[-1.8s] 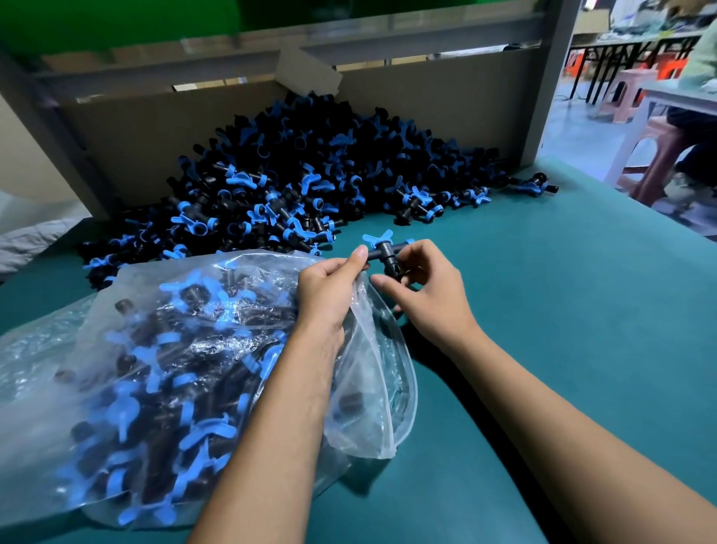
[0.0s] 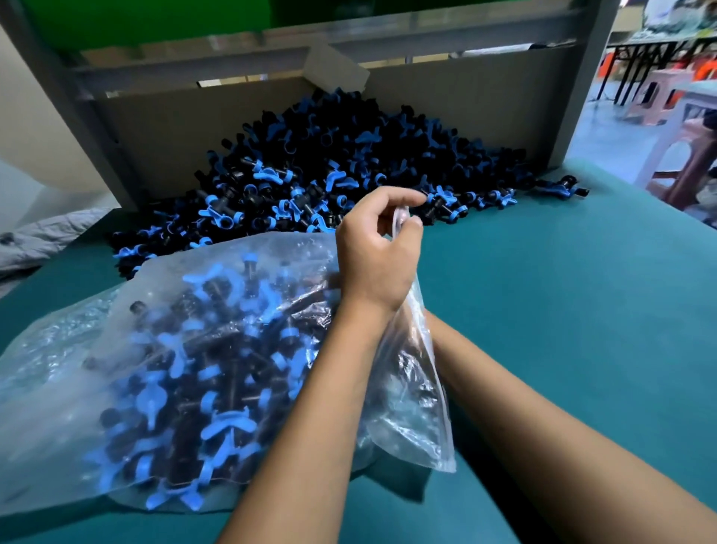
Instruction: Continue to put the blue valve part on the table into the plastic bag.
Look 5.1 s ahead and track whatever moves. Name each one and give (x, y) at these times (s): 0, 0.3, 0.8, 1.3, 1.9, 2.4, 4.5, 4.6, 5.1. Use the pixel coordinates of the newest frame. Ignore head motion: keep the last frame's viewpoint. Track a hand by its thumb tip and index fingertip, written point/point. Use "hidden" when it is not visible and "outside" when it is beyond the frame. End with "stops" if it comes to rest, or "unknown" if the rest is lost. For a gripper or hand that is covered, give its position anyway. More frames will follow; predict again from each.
black valve with blue handle: (447, 210) (447, 210) (443, 219) (422, 255) (416, 265) (413, 267) hidden hidden hidden
left hand: (406, 223)/(421, 206) (386, 275)/(398, 262) (384, 279)/(395, 269) (394, 254)/(395, 276) (412, 270)/(407, 276) (416, 280)/(410, 276) (416, 219)/(431, 204) (413, 231)/(429, 215) (377, 283)/(392, 279)
right hand: (377, 289)/(362, 292) (436, 253)/(420, 246) (439, 237)/(437, 220) (438, 253)/(444, 247) (425, 266)/(430, 256) (421, 268)/(426, 257) unknown

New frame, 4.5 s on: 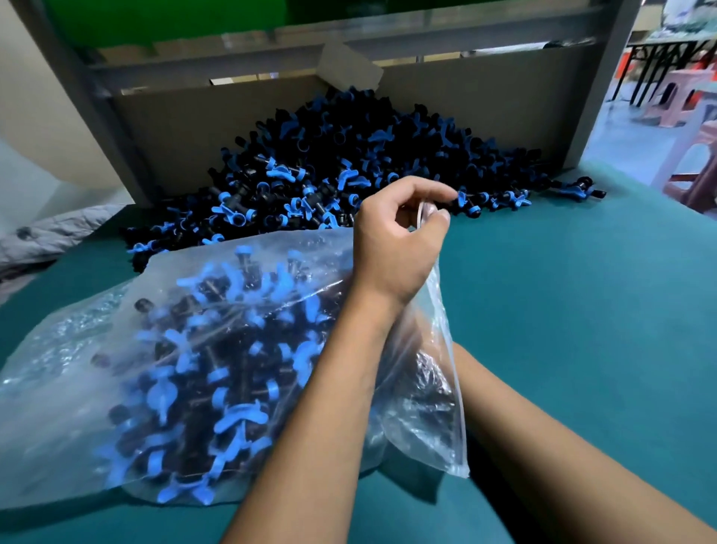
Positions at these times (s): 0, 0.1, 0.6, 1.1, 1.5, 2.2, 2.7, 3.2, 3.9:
black valve with blue handle: (355, 233) (355, 233) (355, 233) (372, 234) (431, 245) (439, 257) (440, 269) (437, 268) (437, 251)
left hand: (432, 219)/(447, 203) (428, 230)/(444, 214) (389, 282)/(404, 278) (388, 284)/(404, 277) (393, 252)/(402, 274) (427, 266)/(422, 263) (434, 271)/(424, 279) (426, 269)/(420, 274) (412, 251)/(410, 277)

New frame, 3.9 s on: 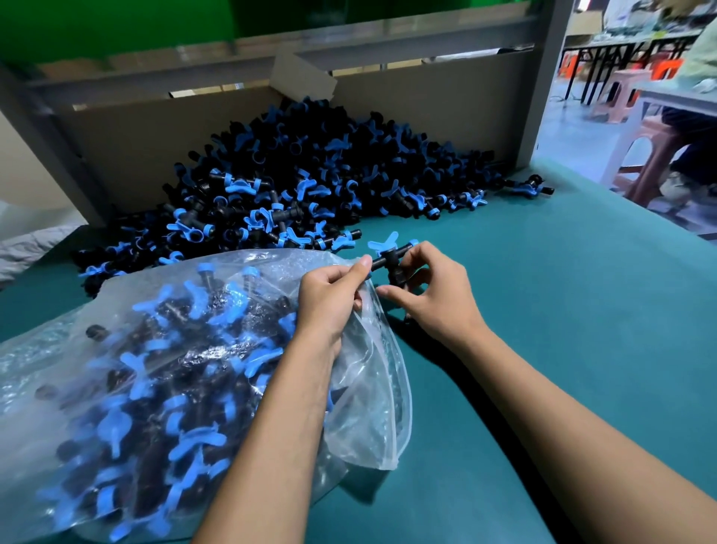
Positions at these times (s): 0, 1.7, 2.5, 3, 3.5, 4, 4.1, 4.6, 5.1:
black valve with blue handle: (419, 206) (419, 206) (422, 207) (421, 227) (394, 261) (387, 262) (391, 258) (388, 266) (387, 250)
left hand: (369, 258)/(369, 283) (365, 258)/(375, 245) (359, 282)/(372, 273) (362, 278)/(370, 272) (380, 266)/(376, 269) (383, 269)/(375, 263) (378, 263)/(368, 262) (385, 271)/(377, 274) (374, 253)/(371, 279)
right hand: (379, 289)/(408, 275) (382, 259)/(378, 255) (416, 231)/(430, 206) (432, 239)/(438, 234) (410, 250)/(407, 253) (399, 256)/(396, 264) (409, 249)/(407, 259) (400, 258)/(397, 262) (381, 277)/(403, 262)

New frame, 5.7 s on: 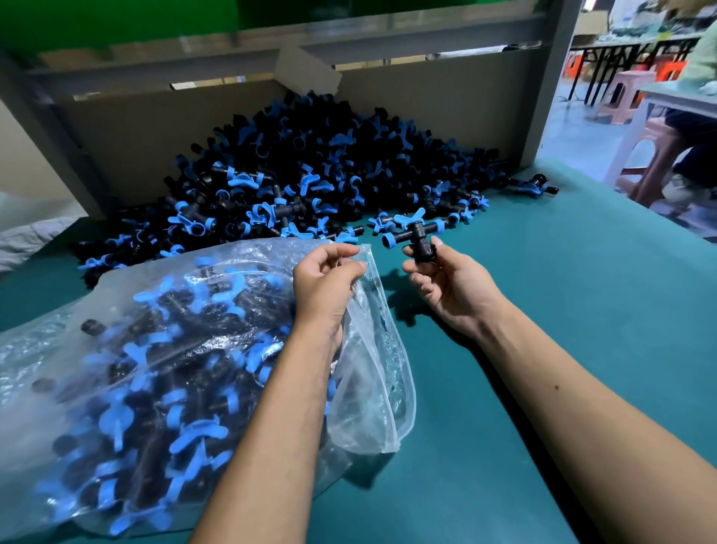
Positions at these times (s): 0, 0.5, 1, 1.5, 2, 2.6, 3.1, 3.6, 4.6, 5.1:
black valve with blue handle: (387, 222) (387, 222) (387, 222) (387, 222) (398, 249) (389, 263) (392, 263) (388, 252) (418, 222) hidden
left hand: (362, 269)/(359, 254) (368, 229)/(381, 211) (367, 244)/(379, 228) (356, 284)/(369, 274) (366, 273)/(366, 270) (383, 265)/(376, 265) (382, 264)/(375, 264) (365, 250)/(362, 259) (348, 242)/(359, 258) (374, 219)/(386, 204)
right hand: (431, 242)/(405, 254) (348, 289)/(347, 273) (346, 297)/(351, 303) (393, 249)/(379, 230) (417, 237)/(425, 245) (404, 259)/(402, 260) (403, 267)/(407, 261) (418, 247)/(429, 252) (436, 242)/(414, 241) (344, 304)/(344, 300)

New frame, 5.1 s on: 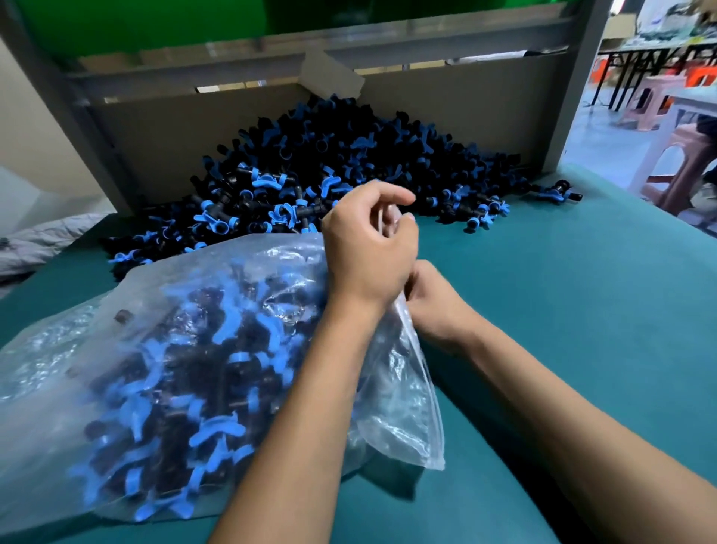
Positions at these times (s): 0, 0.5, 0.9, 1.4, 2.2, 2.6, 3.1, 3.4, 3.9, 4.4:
black valve with blue handle: (479, 220) (479, 220) (479, 220) (472, 232) (419, 271) (416, 267) (422, 270) (428, 269) (432, 272) (406, 254)
left hand: (397, 221)/(410, 206) (398, 238)/(412, 222) (377, 282)/(394, 275) (379, 286)/(395, 282) (403, 269)/(398, 270) (401, 270)/(398, 269) (404, 266)/(400, 270) (412, 271)/(407, 268) (418, 281)/(413, 275) (382, 250)/(385, 268)
right hand: (364, 305)/(364, 301) (371, 296)/(371, 304) (455, 245)/(461, 231) (459, 247)/(458, 239) (425, 261)/(426, 260) (428, 267)/(422, 256) (434, 257)/(432, 264) (445, 237)/(433, 264) (446, 244)/(438, 262) (440, 248)/(446, 254)

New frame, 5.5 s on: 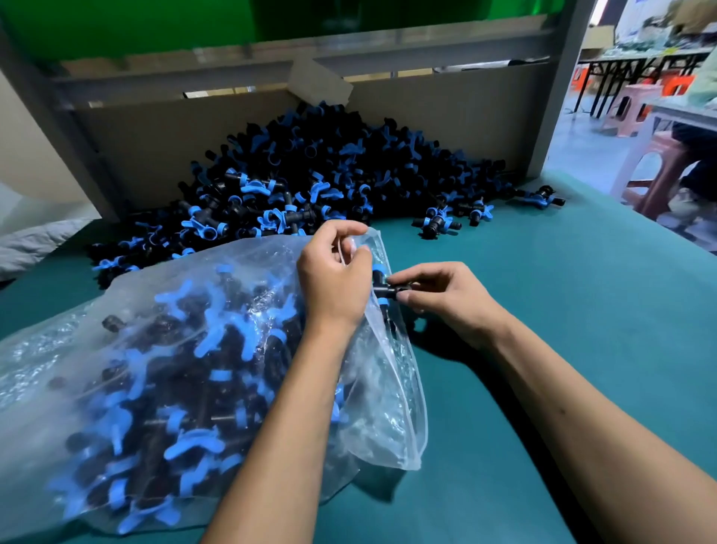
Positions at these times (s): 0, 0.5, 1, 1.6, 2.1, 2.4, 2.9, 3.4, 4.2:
black valve with blue handle: (436, 223) (436, 223) (436, 223) (440, 218) (396, 274) (398, 273) (388, 271) (394, 271) (397, 256)
left hand: (357, 254)/(367, 236) (402, 224)/(421, 207) (397, 225)/(412, 211) (367, 294)/(384, 285) (372, 281)/(377, 281) (378, 262)/(377, 279) (376, 271)/(378, 268) (374, 267)/(377, 267) (370, 257)/(377, 279)

